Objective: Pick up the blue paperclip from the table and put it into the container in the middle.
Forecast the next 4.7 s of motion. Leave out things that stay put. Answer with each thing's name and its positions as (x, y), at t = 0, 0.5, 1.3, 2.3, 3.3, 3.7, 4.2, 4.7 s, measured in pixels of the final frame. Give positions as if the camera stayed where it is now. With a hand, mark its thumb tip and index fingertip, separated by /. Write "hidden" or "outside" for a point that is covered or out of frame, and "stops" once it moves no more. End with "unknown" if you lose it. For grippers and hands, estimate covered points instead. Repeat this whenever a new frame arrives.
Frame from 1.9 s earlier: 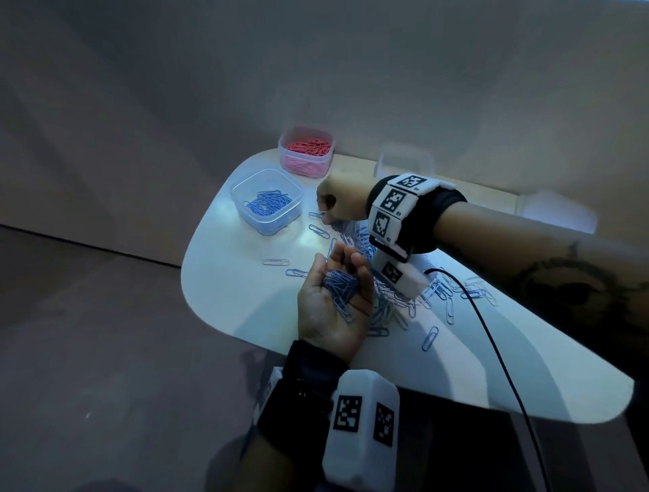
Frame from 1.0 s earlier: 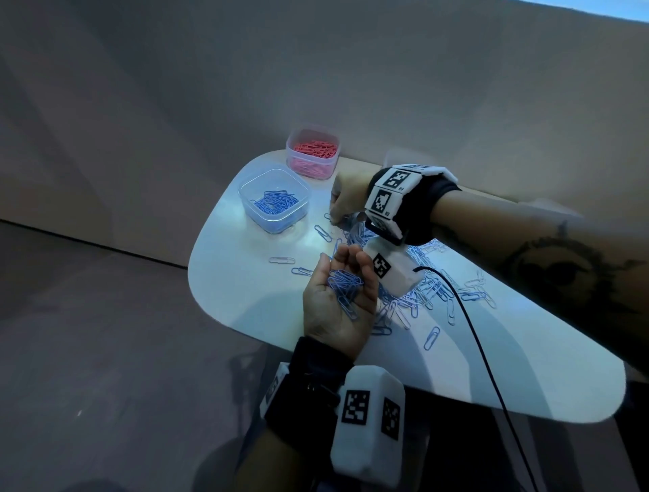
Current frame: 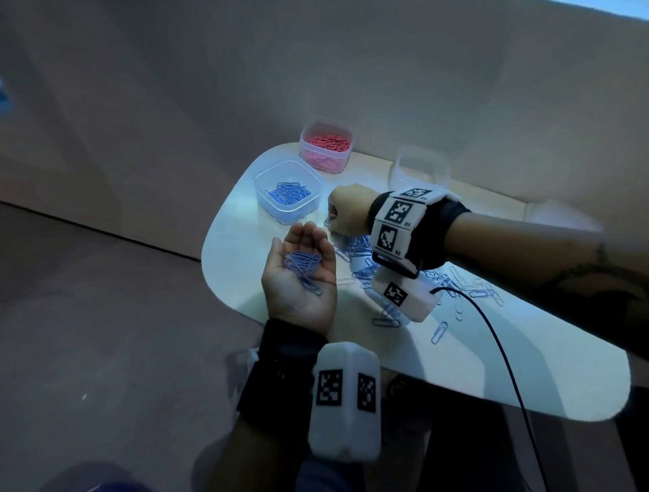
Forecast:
bunch of blue paperclips: (302, 266) (309, 262) (286, 204) (300, 244) (307, 308) (315, 307) (316, 270) (295, 163)
left hand: (278, 237)/(302, 227) (280, 234)/(314, 207) (269, 163)/(306, 145) (292, 216)/(322, 196) (294, 266)/(335, 254) (301, 270)/(337, 251) (314, 227)/(332, 225) (309, 130)/(309, 156)
right hand: (332, 224)/(334, 220) (314, 220)/(319, 214) (326, 146)/(329, 158) (366, 250)/(372, 246) (384, 315)/(383, 312) (392, 307)/(386, 307) (380, 209)/(379, 224) (417, 226)/(416, 245)

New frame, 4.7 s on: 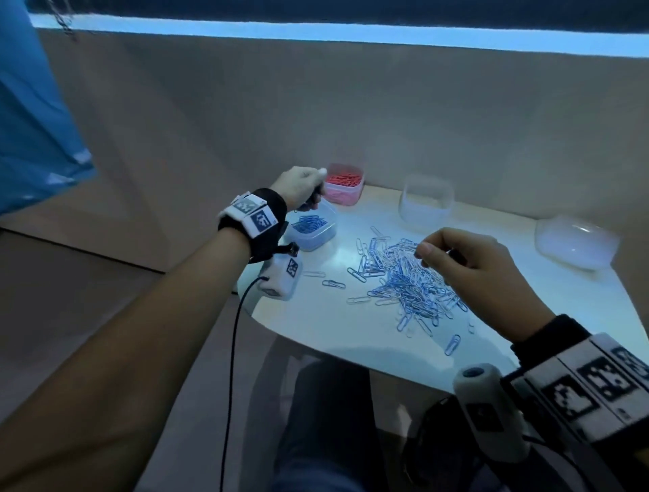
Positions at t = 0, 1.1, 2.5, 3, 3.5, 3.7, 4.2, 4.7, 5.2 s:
small bunch of blue paperclips: hidden hidden (414, 281) (397, 290) (404, 290) (400, 290) (396, 291) (399, 289) (391, 296)
few white paperclips: hidden hidden hidden (397, 280) (409, 278) (410, 280) (410, 276) (414, 272) (419, 294)
left hand: (324, 171)/(324, 193) (399, 326)/(408, 310) (376, 249)/(398, 262) (372, 266)/(410, 253) (387, 251)/(422, 242) (385, 257)/(424, 244) (383, 257)/(424, 239) (387, 253)/(427, 232) (378, 265)/(417, 243)
right hand: (417, 246)/(417, 262) (415, 329)/(421, 302) (413, 292)/(420, 288) (413, 286)/(407, 287) (421, 285)/(432, 284) (421, 281)/(416, 276) (415, 276)/(418, 276) (421, 277)/(421, 281) (453, 252)/(455, 257)

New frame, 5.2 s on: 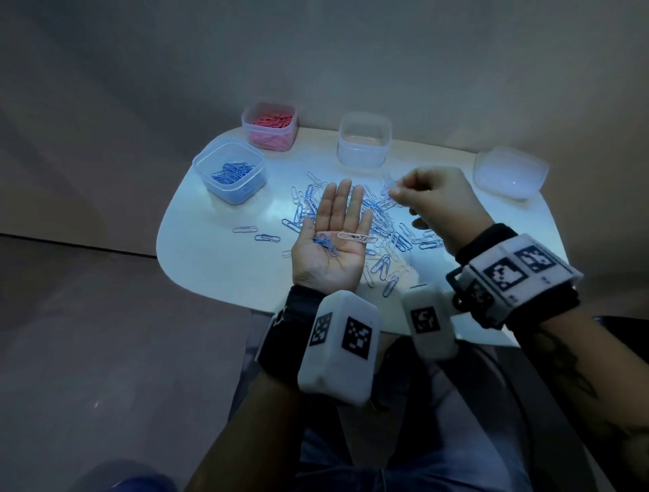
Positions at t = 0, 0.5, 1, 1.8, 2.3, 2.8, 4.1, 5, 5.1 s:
small bunch of blue paperclips: (324, 243) (324, 243) (268, 252) hidden hidden hidden hidden hidden hidden
small bunch of blue paperclips: hidden hidden hidden hidden hidden hidden (499, 281) (484, 292) (497, 294)
left hand: (310, 212)/(346, 183) (308, 213)/(345, 182) (255, 217)/(284, 194) (398, 256)/(375, 263) (385, 268)/(381, 266) (390, 253)/(379, 254) (385, 272)/(380, 259) (472, 244)/(456, 237) (450, 241)/(442, 230)
right hand: (386, 190)/(387, 194) (352, 228)/(371, 239) (386, 234)/(392, 234) (434, 229)/(442, 229) (447, 272)/(460, 274) (452, 279)/(462, 278) (490, 253)/(494, 258) (490, 263)/(476, 259) (506, 266)/(497, 265)

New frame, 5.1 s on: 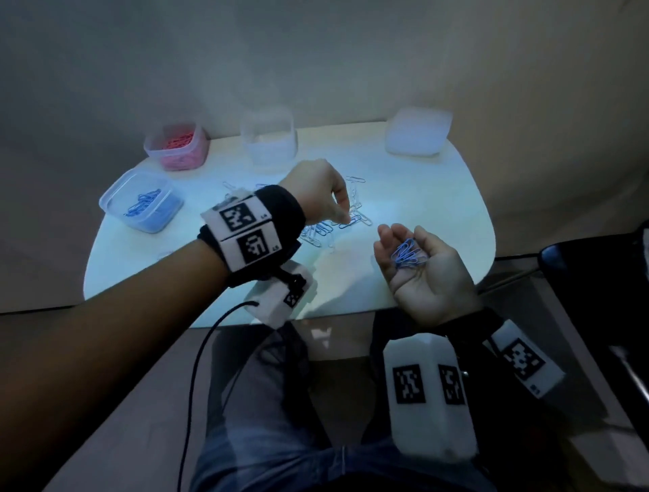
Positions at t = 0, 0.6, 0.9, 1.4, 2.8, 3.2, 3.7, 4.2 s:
small bunch of blue paperclips: (408, 254) (392, 248) (397, 258) (402, 256) (373, 243) (378, 248) (342, 238) (361, 243)
left hand: (356, 215)/(349, 206) (387, 233)/(377, 231) (322, 189)/(314, 187) (317, 215)/(317, 206) (315, 224)/(313, 214) (311, 232)/(309, 229) (340, 222)/(331, 223) (299, 236)/(304, 227)
right hand: (413, 225)/(396, 226) (402, 220)/(377, 219) (401, 228)/(382, 228) (404, 228)/(391, 233) (383, 213)/(361, 218) (389, 219)/(365, 224) (357, 204)/(327, 210) (372, 213)/(349, 220)

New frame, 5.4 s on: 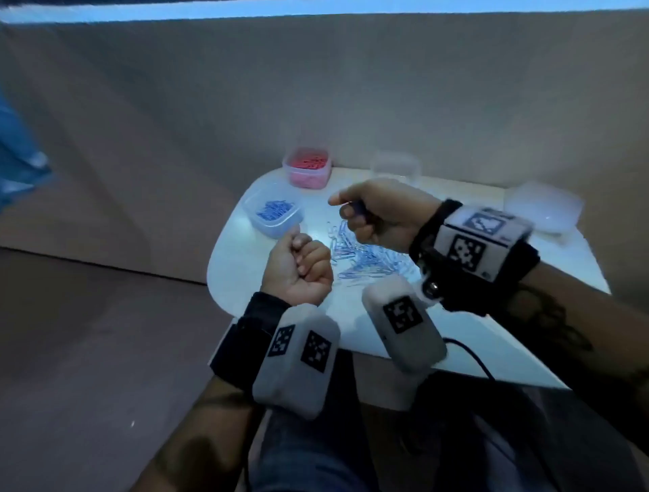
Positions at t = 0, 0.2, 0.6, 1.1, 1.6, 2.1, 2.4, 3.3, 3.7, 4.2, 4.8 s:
small bunch of blue paperclips: (359, 208) (286, 188) hidden hidden hidden hidden hidden hidden hidden hidden hidden
bunch of blue paperclips: hidden hidden hidden hidden hidden hidden hidden (376, 231) (380, 206) (375, 207) (314, 252)
left hand: (306, 223)/(299, 248) (248, 230)/(239, 253) (237, 174)/(237, 185) (293, 181)/(287, 193) (309, 239)/(308, 222) (305, 265)/(308, 267) (333, 265)/(336, 255) (374, 240)/(373, 242) (381, 216)/(377, 215) (338, 200)/(380, 209) (286, 225)/(304, 243)
right hand: (343, 202)/(343, 203) (276, 183)/(274, 179) (287, 167)/(283, 176) (439, 170)/(432, 182) (394, 261)/(379, 242) (368, 275)/(373, 251) (368, 264)/(373, 259) (385, 228)/(383, 229) (378, 213)/(385, 211) (370, 217)/(371, 211) (375, 253)/(371, 238)

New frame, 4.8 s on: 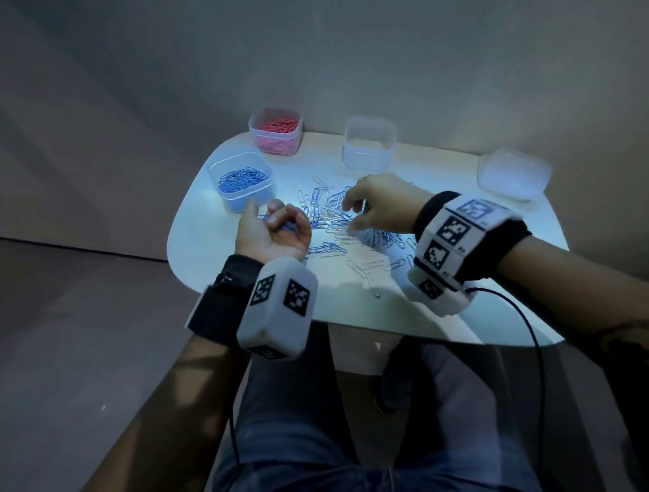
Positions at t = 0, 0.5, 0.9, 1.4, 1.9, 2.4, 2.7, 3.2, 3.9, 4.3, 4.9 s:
bunch of blue paperclips: (284, 221) (279, 224) (303, 213) (304, 223) (223, 216) (237, 223) (241, 231) (280, 235) (265, 236) (275, 234) (264, 236)
left hand: (252, 192)/(272, 210) (247, 195)/(275, 206) (280, 189)/(318, 175) (287, 190)/(325, 186) (236, 190)/(223, 210) (244, 193)/(239, 216) (245, 201)/(242, 217) (262, 210)/(286, 203) (249, 215)/(276, 201) (261, 204)/(296, 192) (257, 208)/(264, 206)
right hand: (348, 222)/(344, 206) (341, 212)/(345, 213) (307, 201)/(298, 202) (295, 207)/(300, 205) (312, 220)/(310, 206) (296, 233)/(303, 219) (305, 226)/(313, 230) (285, 211)/(294, 219) (307, 198)/(307, 199) (281, 222)/(285, 216) (332, 223)/(341, 216)

